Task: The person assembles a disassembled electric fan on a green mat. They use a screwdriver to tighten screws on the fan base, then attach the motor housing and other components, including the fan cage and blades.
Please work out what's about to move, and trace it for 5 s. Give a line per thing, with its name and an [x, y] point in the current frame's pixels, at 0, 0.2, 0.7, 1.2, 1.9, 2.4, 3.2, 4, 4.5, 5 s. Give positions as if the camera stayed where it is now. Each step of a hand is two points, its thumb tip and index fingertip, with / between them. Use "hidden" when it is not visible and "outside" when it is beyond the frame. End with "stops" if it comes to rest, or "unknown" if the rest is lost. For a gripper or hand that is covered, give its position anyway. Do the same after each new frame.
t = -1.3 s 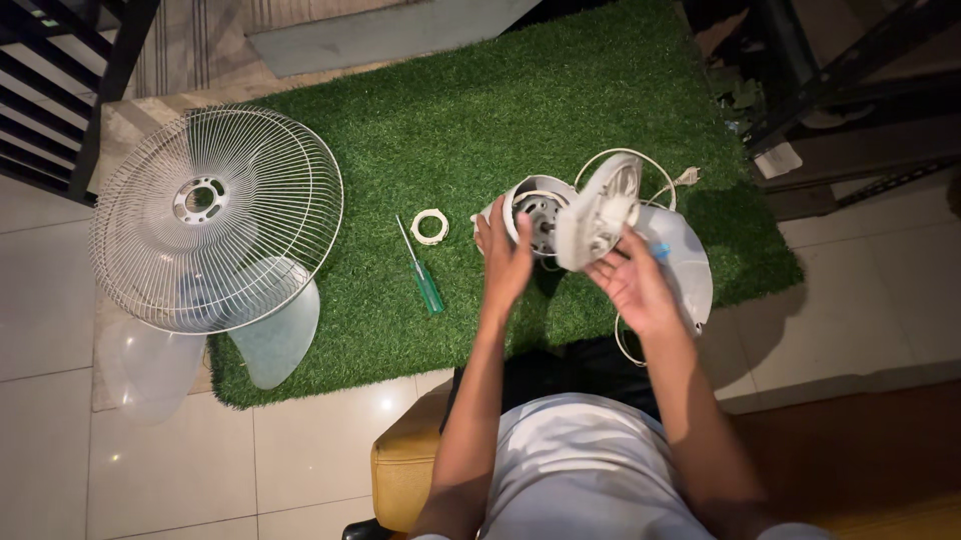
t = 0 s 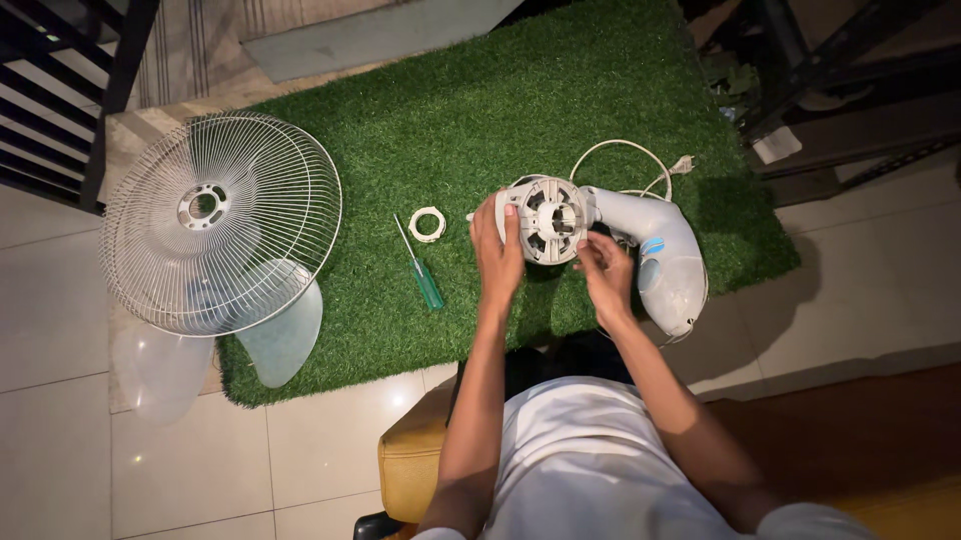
round white vented motor cover: [547, 219] [551, 216] [545, 215] [545, 234] [546, 241] [541, 243] [545, 235] [547, 229] [551, 246] [554, 277]
left hand: [508, 209]/[501, 192] [501, 209]/[502, 192] [494, 204]/[503, 190] [514, 227]/[506, 206] [510, 229]/[503, 212] [503, 232]/[497, 215] [513, 227]/[495, 224] [524, 211]/[499, 207] [540, 222]/[507, 222] [549, 261]/[498, 233]
right hand: [580, 244]/[582, 235] [584, 241]/[587, 230] [582, 240]/[587, 231] [585, 240]/[587, 235] [562, 250]/[590, 208] [569, 236]/[573, 225] [567, 241]/[589, 202] [580, 242]/[584, 187] [592, 259]/[584, 202] [587, 292]/[582, 225]

